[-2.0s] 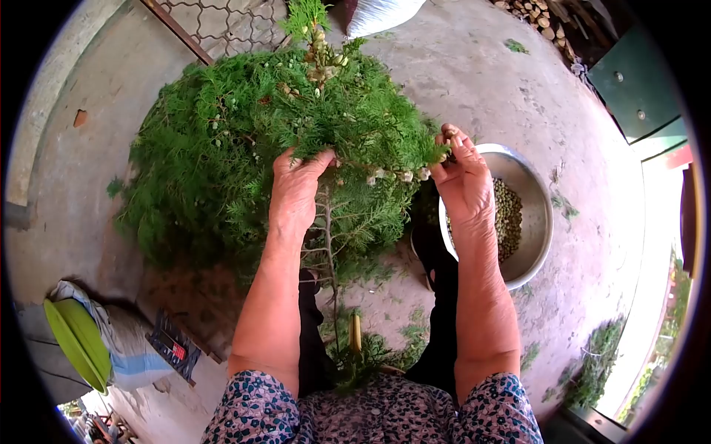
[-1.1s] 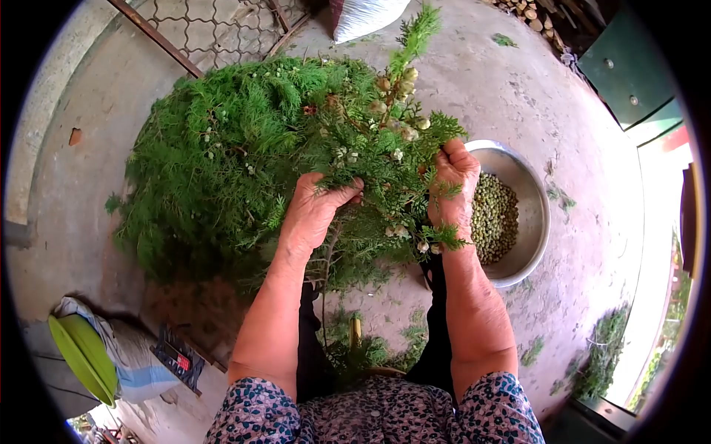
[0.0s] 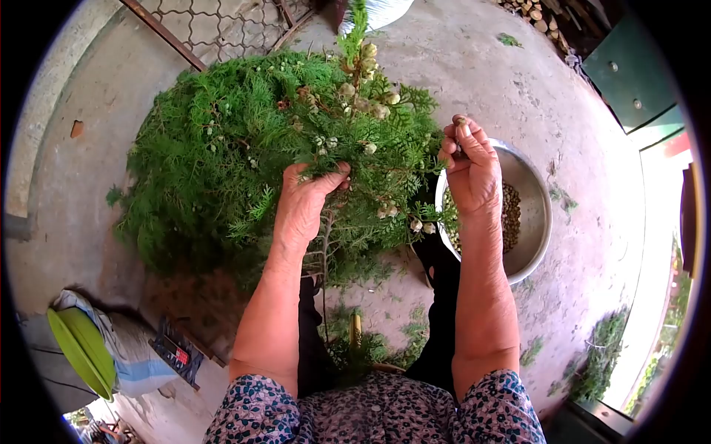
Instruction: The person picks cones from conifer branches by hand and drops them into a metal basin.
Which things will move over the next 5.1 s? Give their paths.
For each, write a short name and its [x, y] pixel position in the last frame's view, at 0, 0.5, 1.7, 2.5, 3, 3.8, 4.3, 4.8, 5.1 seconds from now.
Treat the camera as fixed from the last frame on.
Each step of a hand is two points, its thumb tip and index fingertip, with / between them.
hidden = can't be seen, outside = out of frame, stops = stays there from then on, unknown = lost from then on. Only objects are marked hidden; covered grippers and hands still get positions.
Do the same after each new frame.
conifer branch with cones: [347, 159] [345, 157] [349, 160] [291, 142] [310, 148] [304, 148] [307, 145] [316, 148] [323, 148]
handful of small cones: [458, 142] [452, 143] hidden hidden hidden [473, 157] [468, 162] [463, 167] [459, 170]
left hand: [341, 167]/[314, 158] [344, 166]/[317, 160] [349, 167]/[321, 160] [294, 141]/[287, 137] [316, 147]/[289, 143] [314, 151]/[306, 151] [315, 148]/[310, 148] [324, 153]/[315, 149] [326, 156]/[319, 153]
right hand: [466, 127]/[459, 119] [468, 125]/[454, 121] [417, 144]/[408, 142] [423, 145]/[419, 143] [411, 145]/[407, 157] [487, 137]/[476, 141] [403, 164]/[407, 151] [401, 162]/[406, 150] [468, 141]/[459, 147]

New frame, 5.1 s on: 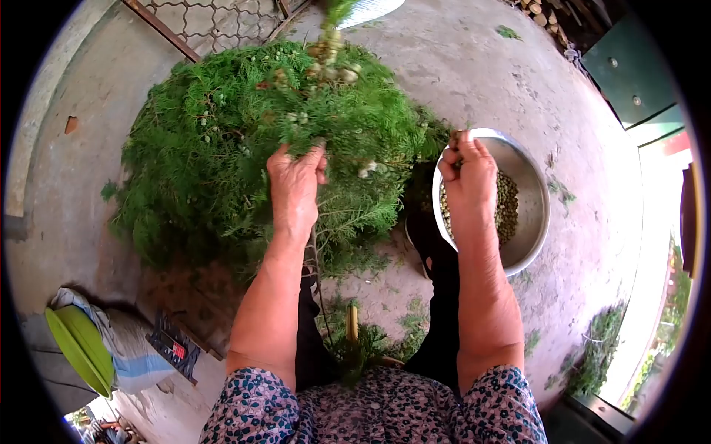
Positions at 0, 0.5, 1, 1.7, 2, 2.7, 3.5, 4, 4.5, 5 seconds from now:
conifer branch with cones: [318, 135] [310, 139] [326, 137] [324, 136] [329, 134] [335, 140] [320, 136] [337, 139] [329, 141] [378, 155]
handful of small cones: [458, 158] [519, 169] [553, 188] hidden hidden hidden hidden hidden hidden hidden
left hand: [321, 143]/[314, 140] [317, 139]/[314, 142] [334, 138]/[333, 144] [332, 138]/[328, 138] [336, 139]/[331, 136] unknown
right hand: [466, 129]/[457, 134] [540, 165]/[526, 157] [562, 176]/[560, 180] [541, 156]/[527, 148] [403, 172]/[407, 168] [391, 163]/[399, 155] [495, 147]/[503, 136] [387, 175]/[394, 162] [517, 157]/[525, 145] [396, 184]/[380, 144]

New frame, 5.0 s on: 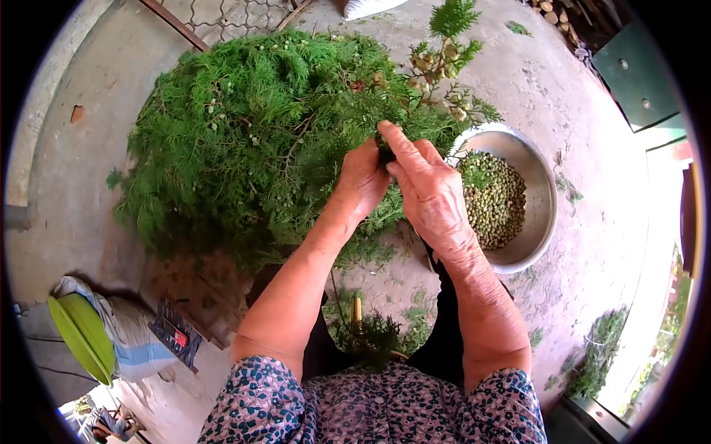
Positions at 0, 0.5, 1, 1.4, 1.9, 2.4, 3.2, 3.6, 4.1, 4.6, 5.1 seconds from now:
conifer branch with cones: [387, 142] [386, 150] [386, 151] [375, 137] [322, 122] [202, 114] [360, 149] [364, 150] [360, 148] [377, 156] [377, 159]
left hand: [390, 149]/[392, 153] [395, 160]/[398, 152] [388, 169]/[391, 160] [381, 140]/[377, 143] [319, 101]/[321, 110] [164, 82]/[169, 101] [381, 148]/[384, 135] [386, 149]/[386, 142] [388, 149]/[383, 142] [402, 154]/[395, 154] [395, 160]/[392, 157]
right hand: [405, 171]/[389, 130] [409, 154]/[420, 131] [417, 151]/[425, 152] [414, 146]/[417, 142] [445, 131]/[439, 127] [448, 125]/[441, 121] [395, 149]/[405, 130] [402, 154]/[409, 135] [442, 147]/[431, 143] [415, 160]/[415, 131] [410, 162]/[406, 134]

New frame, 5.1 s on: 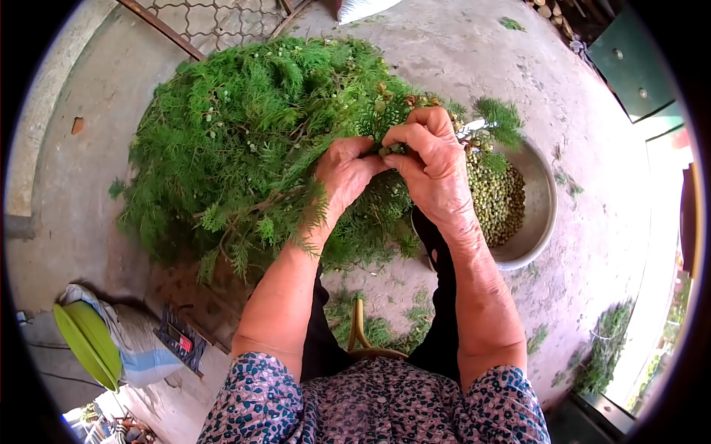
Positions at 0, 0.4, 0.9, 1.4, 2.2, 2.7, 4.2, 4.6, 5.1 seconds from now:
conifer branch with cones: [364, 160] [365, 162] [360, 158] [364, 162] [356, 154] [355, 156] stops
right hand: [396, 161]/[389, 133] [402, 158]/[401, 138] [534, 150]/[515, 123] [390, 160]/[401, 149] [442, 142]/[429, 116] [424, 141]/[441, 122] [393, 169]/[389, 145] [387, 162]/[385, 163] [380, 158]/[379, 176]

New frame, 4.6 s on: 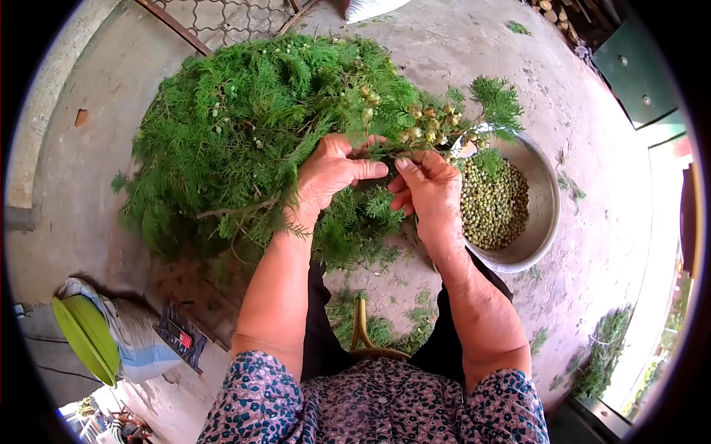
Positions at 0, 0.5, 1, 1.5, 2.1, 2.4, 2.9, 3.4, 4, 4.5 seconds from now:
conifer branch with cones: [360, 158] [364, 156] [351, 153] [357, 161] [368, 180] [369, 194] [396, 208] [407, 212] [409, 209] [419, 216]
left hand: [388, 166]/[388, 149] [400, 155]/[393, 155] [385, 140]/[368, 139] [386, 156]/[380, 147] [404, 181]/[389, 173] [367, 203]/[396, 201] [432, 224]/[412, 210] [447, 221]/[434, 207] [442, 227]/[427, 213] [460, 231]/[449, 210]
right hand: [399, 161]/[397, 163] [393, 157]/[391, 176] [404, 155]/[409, 150] [413, 146]/[423, 132] [501, 136]/[486, 139] [544, 171]/[548, 154] [478, 207]/[475, 187] [545, 174]/[545, 168] [526, 182]/[528, 170] [537, 175]/[530, 173]

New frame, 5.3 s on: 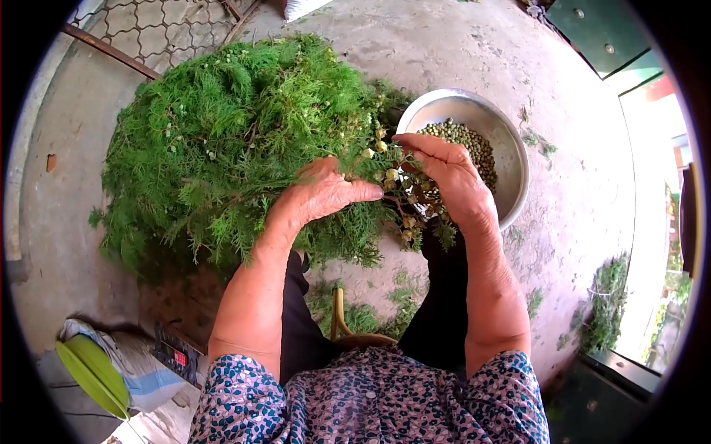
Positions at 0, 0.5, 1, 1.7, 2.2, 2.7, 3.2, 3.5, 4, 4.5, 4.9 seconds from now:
left hand: [376, 195]/[371, 173] [386, 178]/[381, 161] [371, 185]/[346, 182] [378, 189]/[359, 178] [375, 189]/[338, 183] [374, 191]/[364, 170] [371, 186]/[342, 181] [370, 184]/[339, 179] [374, 187]/[358, 176] [377, 190]/[351, 182] [385, 196]/[357, 190]
right hand: [414, 155]/[400, 143] [433, 148]/[423, 135] [462, 133]/[468, 117] [444, 126]/[426, 140] [455, 133]/[461, 114] [380, 182]/[380, 163] [491, 125]/[494, 107] [438, 145]/[438, 134] [390, 177]/[392, 175] [449, 130]/[448, 119] [424, 144]/[425, 126]

